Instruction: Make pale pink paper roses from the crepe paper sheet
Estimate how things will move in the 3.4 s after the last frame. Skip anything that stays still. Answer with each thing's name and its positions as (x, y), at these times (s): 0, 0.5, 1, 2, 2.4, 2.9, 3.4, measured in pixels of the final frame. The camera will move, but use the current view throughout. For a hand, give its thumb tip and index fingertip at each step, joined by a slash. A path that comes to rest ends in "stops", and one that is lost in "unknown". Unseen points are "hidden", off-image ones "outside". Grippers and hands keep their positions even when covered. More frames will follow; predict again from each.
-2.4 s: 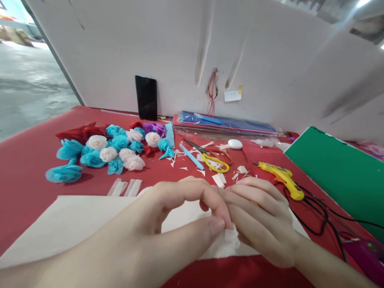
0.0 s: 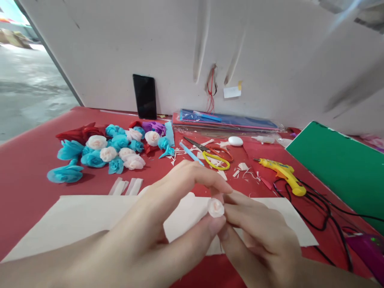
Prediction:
small pale pink paper rosebud: (215, 208) (229, 234) (221, 201) (214, 197) (215, 197) (219, 192) (222, 190)
left hand: (217, 209)/(227, 198) (213, 226)/(228, 225) (224, 207)/(240, 222) (218, 195)/(218, 234) (225, 198)/(227, 221) (215, 199)/(233, 210) (217, 201)/(237, 195)
right hand: (215, 215)/(212, 241) (223, 229)/(199, 235) (213, 215)/(204, 254) (208, 211)/(197, 239) (211, 201)/(198, 216) (210, 199)/(196, 218) (211, 193)/(203, 201)

